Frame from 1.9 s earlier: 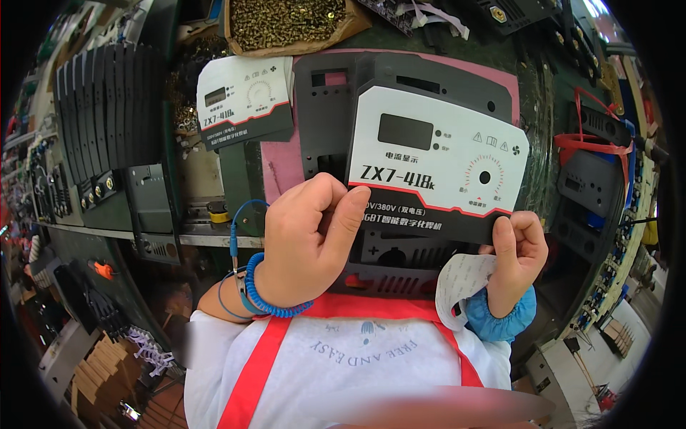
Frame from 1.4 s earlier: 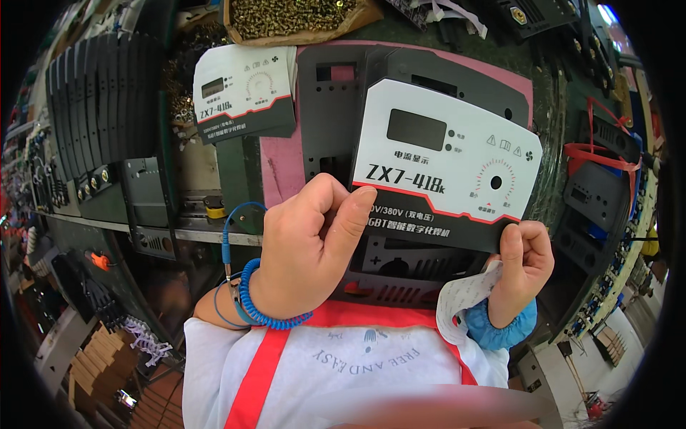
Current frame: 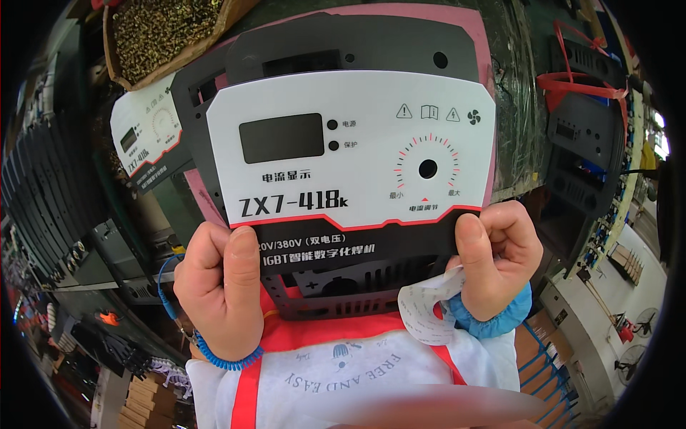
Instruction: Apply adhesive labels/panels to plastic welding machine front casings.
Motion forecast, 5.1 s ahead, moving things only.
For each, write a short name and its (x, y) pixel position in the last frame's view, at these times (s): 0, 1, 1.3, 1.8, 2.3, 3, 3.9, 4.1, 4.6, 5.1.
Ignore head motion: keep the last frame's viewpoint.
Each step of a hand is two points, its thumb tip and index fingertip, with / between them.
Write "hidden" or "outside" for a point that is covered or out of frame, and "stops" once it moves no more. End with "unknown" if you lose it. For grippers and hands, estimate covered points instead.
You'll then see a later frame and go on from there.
white and black ZX7-418k label: (354, 172) (353, 167) (359, 149) (98, 395) hidden hidden hidden hidden hidden hidden
dark grey plastic front casing: (352, 204) (354, 204) (359, 192) (155, 326) (121, 283) (116, 257) (134, 243) (123, 264) stops
white backing paper: (429, 306) (444, 309) (459, 272) (466, 229) (470, 200) (480, 188) (481, 203) (471, 229) (430, 282) (466, 257)
dark grey plastic front casing: hidden hidden hidden (385, 168) (385, 168) (385, 168) (385, 168) (385, 168) (331, 199) (319, 233)
stack of dark grey plastic casings: (195, 113) (195, 113) (195, 113) (195, 113) (195, 113) (195, 113) (195, 113) (195, 113) (237, 220) (432, 238)
left hand: (242, 229)/(242, 266) (269, 226)/(214, 227) (298, 268)/(247, 213) (161, 422)/(124, 383) (148, 297)/(133, 298) (138, 263)/(124, 266) (136, 297)/(137, 294) (117, 307)/(121, 307) (272, 254)/(221, 165) (183, 199)/(160, 165)
right hand: (458, 222)/(473, 233) (447, 209)/(487, 225) (484, 161)/(488, 131) (478, 147)/(457, 127) (480, 130)/(458, 108) (487, 125)/(471, 99) (489, 133)/(477, 109) (482, 148)/(465, 119) (408, 197)/(409, 127) (556, 172)/(481, 188)

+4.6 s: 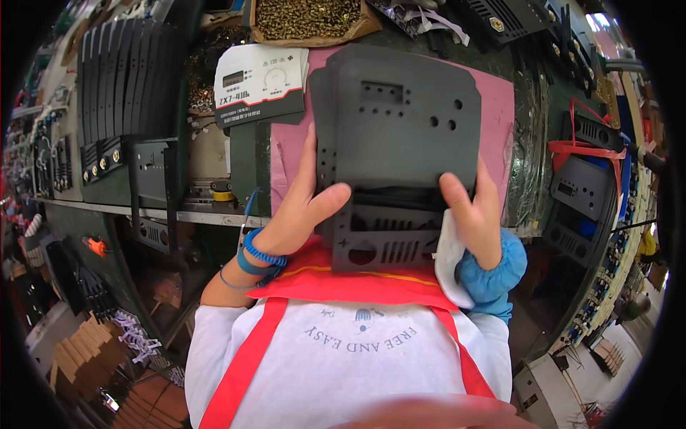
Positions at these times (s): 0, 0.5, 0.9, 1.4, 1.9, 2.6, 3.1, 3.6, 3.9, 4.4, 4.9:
white backing paper: (450, 257) (477, 252) (476, 236) (476, 244) (464, 297) (447, 310) (472, 332) (525, 297) (459, 271) hidden hidden
white and black ZX7-418k label: (260, 85) (260, 85) (243, 76) (150, 137) (374, 223) (375, 234) (413, 259) (182, 257) (118, 216) (195, 170) (449, 243)
dark grey plastic front casing: (402, 159) (391, 173) stops
white backing paper: hidden hidden hidden hidden hidden hidden hidden (561, 261) (463, 269) hidden hidden
stack of dark grey plastic casings: (325, 156) (457, 218) stops
left hand: (346, 186)/(316, 123) (271, 135)/(265, 102) (237, 109)/(243, 88) (109, 186)/(105, 159) (391, 354)/(434, 138) (363, 373)/(427, 306) (445, 398)/(482, 166) (119, 145)/(194, 19) (45, 142)/(124, 25) (107, 268)/(62, 221) (405, 271)/(456, 261)
right hand: (449, 177)/(454, 140) (549, 188)/(494, 199) (544, 181)/(502, 177) (547, 210)/(515, 214) (485, 189)/(531, 148) (481, 177)/(537, 163) (513, 199)/(535, 197) (587, 276)/(588, 265) (483, 262)/(483, 268) (555, 245)/(558, 236) (472, 235)/(507, 227)

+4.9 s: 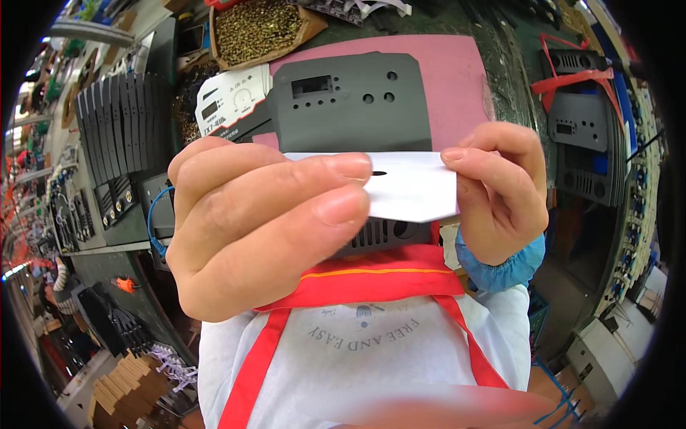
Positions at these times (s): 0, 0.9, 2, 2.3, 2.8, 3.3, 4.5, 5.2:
white and black ZX7-418k label: (397, 184) (358, 101) (365, 118) (363, 119) (354, 127) (351, 125) (365, 113) (84, 261)
dark grey plastic front casing: (354, 129) (354, 129) (354, 129) (354, 129) (353, 145) (353, 140) (356, 149) (109, 280)
left hand: (312, 200)/(329, 162) (301, 147)/(298, 169) (306, 166)/(296, 186) (304, 169)/(296, 188) (286, 175)/(281, 198) (282, 174)/(273, 199) (315, 188)/(286, 135) (139, 312)/(120, 307)
right hand: (434, 178)/(459, 152) (451, 105)/(453, 109) (454, 128)/(454, 131) (450, 133)/(453, 133) (437, 139)/(446, 134) (432, 128)/(442, 127) (449, 125)/(464, 89) (442, 117)/(424, 76)

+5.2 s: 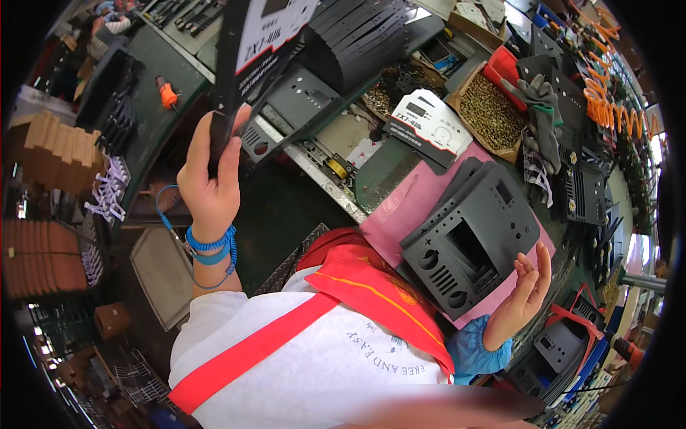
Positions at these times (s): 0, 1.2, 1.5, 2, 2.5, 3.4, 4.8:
dark grey plastic front casing: (252, 80) (287, 114) stops
white and black ZX7-418k label: (429, 129) (429, 122) (512, 248) (491, 242) (495, 247) (452, 180) (511, 221)
white backing paper: hidden hidden hidden hidden hidden (516, 254) (493, 310)
left hand: (233, 136)/(221, 108) (419, 137)/(426, 128) (467, 230)/(490, 215) (505, 256)/(522, 249) (485, 268)/(499, 259) (501, 163)/(492, 109) (473, 200)/(463, 212)
right hand: (537, 272)/(544, 247) (531, 282)/(541, 266) (530, 261)/(549, 248) (511, 255)/(524, 233) (514, 243)/(538, 232) (536, 274)/(541, 268) (524, 277)/(522, 276)

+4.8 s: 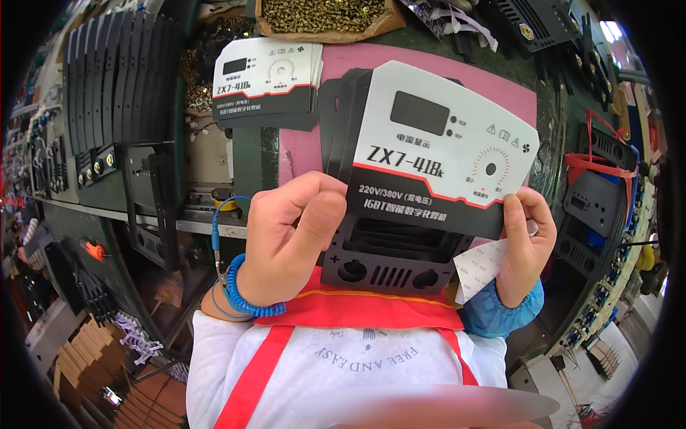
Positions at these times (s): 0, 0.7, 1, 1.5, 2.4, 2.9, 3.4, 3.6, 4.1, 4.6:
white and black ZX7-418k label: (442, 150) (428, 152) (428, 154) (421, 157) (422, 153) (390, 145) (371, 133) (363, 130) (366, 133) (382, 134)
dark grey plastic front casing: (407, 209) (407, 209) (407, 209) (405, 197) (399, 194) (373, 183) (358, 181) (352, 177) (357, 178) (372, 176)
white backing paper: (480, 268) (475, 255) (474, 255) (466, 251) (462, 242) (541, 197) (536, 202) (536, 206) (543, 211) (546, 181)
left hand: (340, 196)/(350, 199) (355, 185)/(341, 210) (355, 186)/(338, 211) (340, 187)/(324, 212) (343, 177)/(309, 190) (324, 171)/(290, 193) (320, 162)/(294, 188) (315, 161)/(293, 186) (317, 162)/(295, 184) (328, 162)/(299, 187)
right hand: (510, 200)/(507, 192) (499, 194)/(502, 194) (498, 194)/(502, 194) (490, 195)/(498, 194) (479, 186)/(494, 194) (544, 154)/(541, 140) (540, 164)/(543, 156) (541, 164)/(544, 165) (548, 159)/(549, 156) (554, 146)/(553, 141)

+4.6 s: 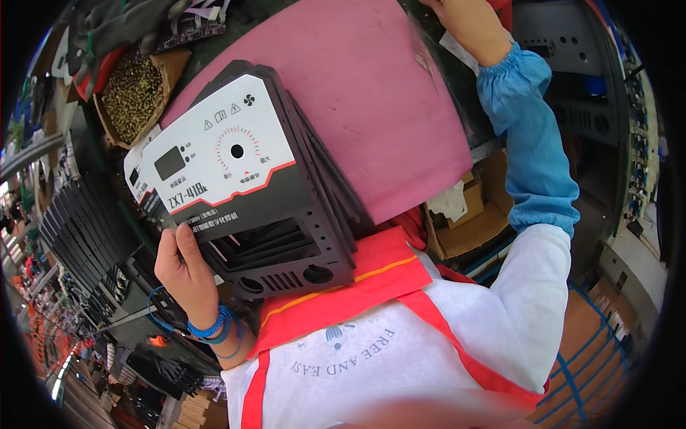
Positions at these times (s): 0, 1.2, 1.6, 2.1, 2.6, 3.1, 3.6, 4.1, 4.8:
white and black ZX7-418k label: (223, 159) (192, 156) (222, 141) (113, 293) hidden hidden hidden hidden hidden
dark grey plastic front casing: (249, 193) (240, 196) (243, 189) (150, 329) (145, 315) (150, 293) (155, 297) stops
white backing paper: (459, 50) (477, 226) hidden hidden hidden hidden hidden hidden hidden
white and black ZX7-418k label: (149, 178) (149, 178) (149, 178) (149, 178) (149, 178) (149, 178) (153, 178) (151, 288) (158, 288)
left hand: (181, 224)/(188, 247) (204, 239)/(196, 258) (197, 235)/(185, 227) (162, 366)/(142, 330) (168, 310)/(151, 311) (161, 288)/(159, 296) (177, 196)/(157, 180) (152, 303)/(133, 304) (141, 347)/(154, 207)
right hand: (429, 4)/outside (488, 199)/(496, 197) (481, 189)/(484, 189) (325, 242)/(298, 223) (335, 206)/(302, 185) (339, 201)/(310, 185) (342, 211)/(327, 204) (211, 235)/(170, 189) (199, 218)/(147, 210)

